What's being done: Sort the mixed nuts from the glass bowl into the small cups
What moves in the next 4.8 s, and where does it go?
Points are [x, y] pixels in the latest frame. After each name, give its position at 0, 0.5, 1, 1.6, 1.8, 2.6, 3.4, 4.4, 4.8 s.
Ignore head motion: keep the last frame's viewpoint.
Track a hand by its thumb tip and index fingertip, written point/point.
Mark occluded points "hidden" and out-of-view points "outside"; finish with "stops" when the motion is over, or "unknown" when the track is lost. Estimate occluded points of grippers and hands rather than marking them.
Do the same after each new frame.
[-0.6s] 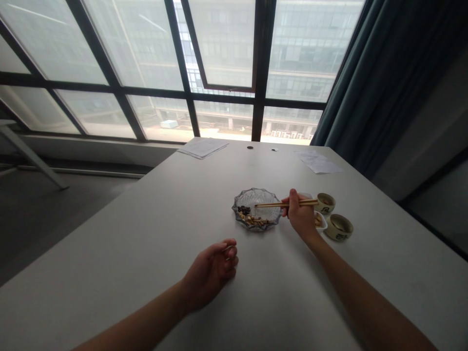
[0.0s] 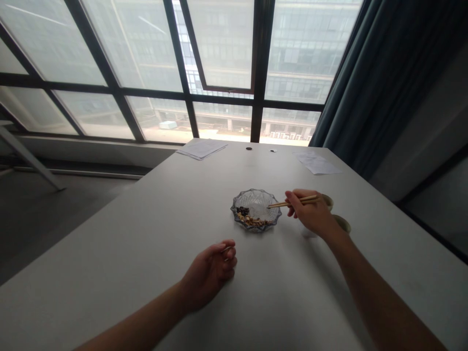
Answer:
pair of wooden chopsticks: [294, 203] [291, 206] [300, 204] [291, 205] [290, 205] [294, 202] [395, 201] [382, 190] [336, 190]
small dark nut: [268, 208] [269, 209] [265, 211] [262, 214] [262, 213] [260, 210] [345, 222] hidden hidden
right hand: [285, 192]/[288, 208] [282, 199]/[291, 214] [287, 195]/[288, 206] [282, 196]/[282, 207] [281, 196]/[281, 208] [289, 185]/[288, 200] [379, 182]/[385, 198] [359, 176]/[362, 184] [321, 177]/[319, 190]

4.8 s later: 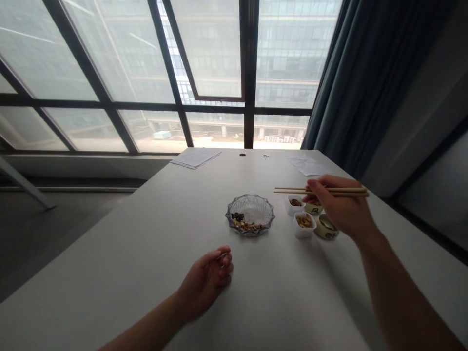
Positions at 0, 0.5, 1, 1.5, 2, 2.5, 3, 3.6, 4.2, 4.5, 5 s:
pair of wooden chopsticks: [321, 191] [271, 217] [272, 217] [275, 216] [359, 182] [350, 179] [272, 216] [273, 216] [278, 213] stops
small pale nut: hidden hidden hidden [251, 222] [311, 189] hidden hidden hidden hidden hidden hidden
right hand: [306, 180]/[306, 191] [264, 212]/[266, 223] [263, 212]/[265, 225] [267, 207]/[270, 223] [347, 167]/[345, 179] [338, 165]/[337, 176] [265, 211]/[267, 222] [265, 204]/[265, 219] [270, 207]/[272, 217] [271, 204]/[275, 218] [270, 205]/[275, 220]

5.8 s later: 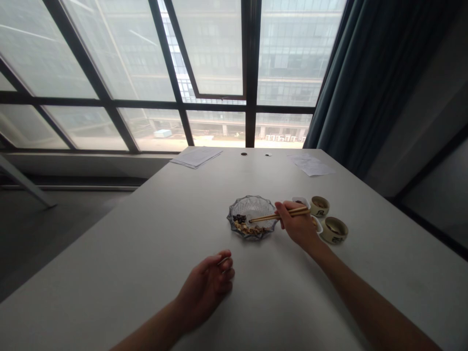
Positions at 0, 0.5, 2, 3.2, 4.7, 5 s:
right hand: [276, 202]/[278, 219] [274, 206]/[276, 222] [268, 211]/[273, 227] [266, 211]/[267, 222] stops

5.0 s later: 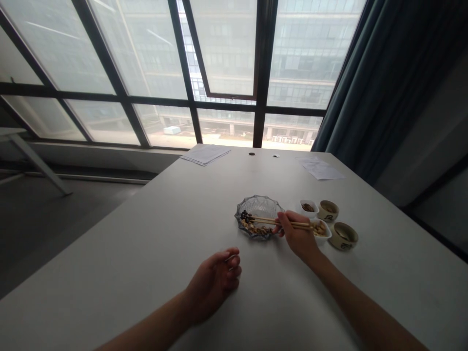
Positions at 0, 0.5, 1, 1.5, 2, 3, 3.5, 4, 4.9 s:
pair of wooden chopsticks: [283, 223] [287, 220] [437, 261] [418, 274] [414, 275] [406, 262] [395, 264] [380, 267] [361, 258]
small dark nut: hidden [250, 213] [341, 214] [344, 230] hidden hidden hidden hidden hidden
left hand: [231, 255]/[234, 253] [231, 256]/[234, 254] [232, 253]/[233, 251] [229, 255]/[227, 251] [230, 258]/[229, 256] [233, 257]/[234, 254] [234, 257]/[235, 257] [264, 315]/[275, 288] [333, 338]/[333, 299]
right hand: [278, 212]/[276, 226] [289, 208]/[283, 221] [459, 246]/[423, 251] [426, 263]/[410, 266] [420, 269]/[407, 266] [420, 267]/[414, 264] [407, 264]/[404, 265] [394, 266]/[383, 265] [378, 250]/[357, 251]

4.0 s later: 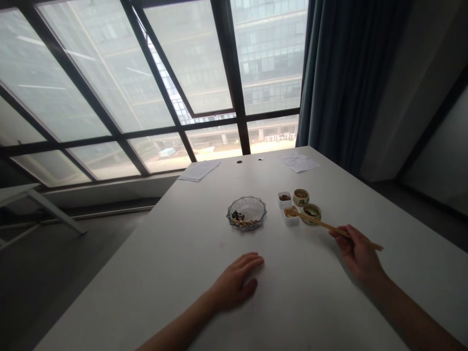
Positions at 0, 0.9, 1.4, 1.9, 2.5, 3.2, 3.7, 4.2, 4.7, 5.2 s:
pair of wooden chopsticks: [338, 231] [315, 226] [274, 196] [261, 204] [260, 209] [260, 211] [261, 211] [263, 213] [282, 203] [373, 224]
small dark nut: hidden hidden hidden hidden hidden hidden hidden [238, 214] [247, 199] [315, 208]
left hand: [256, 282]/[263, 263] [310, 289]/[310, 263] [309, 291]/[310, 266] [306, 291]/[310, 271] [306, 293]/[310, 276] stops
right hand: [344, 228]/[342, 229] [322, 217]/[315, 222] [273, 187]/[270, 197] [257, 198]/[257, 207] [256, 203]/[256, 214] [257, 203]/[257, 212] [259, 202]/[258, 211] [263, 204]/[261, 213] [283, 193]/[280, 201] [376, 213]/[365, 219]

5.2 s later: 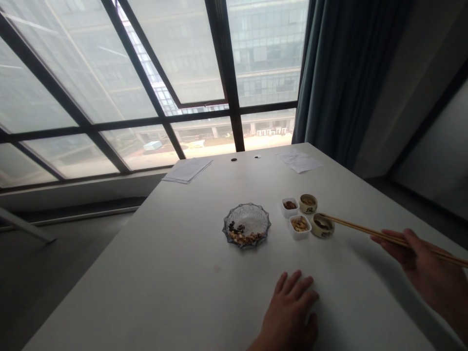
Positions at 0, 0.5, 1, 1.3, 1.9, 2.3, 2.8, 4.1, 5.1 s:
pair of wooden chopsticks: [396, 240] [395, 248] [302, 228] [266, 223] [259, 222] [258, 222] [259, 222] [264, 225] [281, 220]
right hand: [400, 227]/[386, 233] [398, 236]/[385, 241] [306, 218]/[297, 225] [265, 214]/[262, 221] [256, 215]/[255, 221] [255, 214]/[255, 222] [256, 214]/[254, 221] [261, 217]/[259, 224] [279, 214]/[279, 218]

